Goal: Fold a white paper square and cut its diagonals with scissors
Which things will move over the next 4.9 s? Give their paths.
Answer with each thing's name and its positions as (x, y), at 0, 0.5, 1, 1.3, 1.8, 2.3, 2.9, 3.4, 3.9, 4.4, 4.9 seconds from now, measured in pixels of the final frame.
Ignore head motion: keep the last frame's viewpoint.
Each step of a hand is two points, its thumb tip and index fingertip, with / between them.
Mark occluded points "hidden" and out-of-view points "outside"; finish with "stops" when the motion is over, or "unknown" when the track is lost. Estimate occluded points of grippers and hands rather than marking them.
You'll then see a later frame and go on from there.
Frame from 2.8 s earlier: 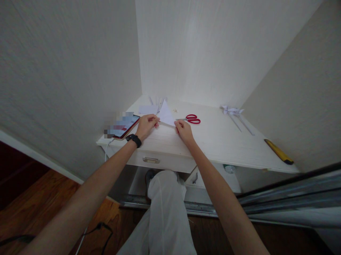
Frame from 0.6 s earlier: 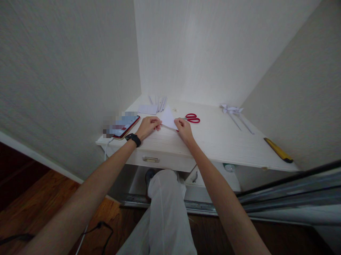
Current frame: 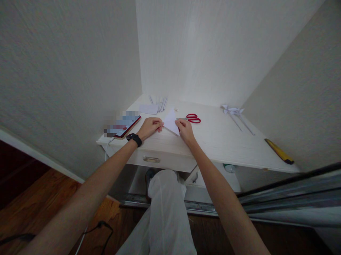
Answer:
folded white paper triangle: (171, 122) (171, 122) (172, 123) (172, 124) (173, 125) (173, 126) (173, 127) (173, 129) (173, 129) (168, 129) (169, 129)

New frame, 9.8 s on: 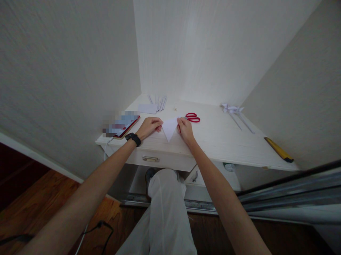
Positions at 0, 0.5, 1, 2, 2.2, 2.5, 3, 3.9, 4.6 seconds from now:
folded white paper triangle: (169, 127) (169, 125) (171, 125) (171, 123) (171, 123) (170, 122) (169, 122) stops
right hand: (177, 117)/(179, 127) (174, 119)/(178, 128) (175, 118)/(179, 126) (175, 120)/(178, 128) (175, 121)/(178, 128) (174, 119)/(177, 128) (173, 121)/(176, 128) (172, 120)/(175, 128) (173, 123)/(175, 129)

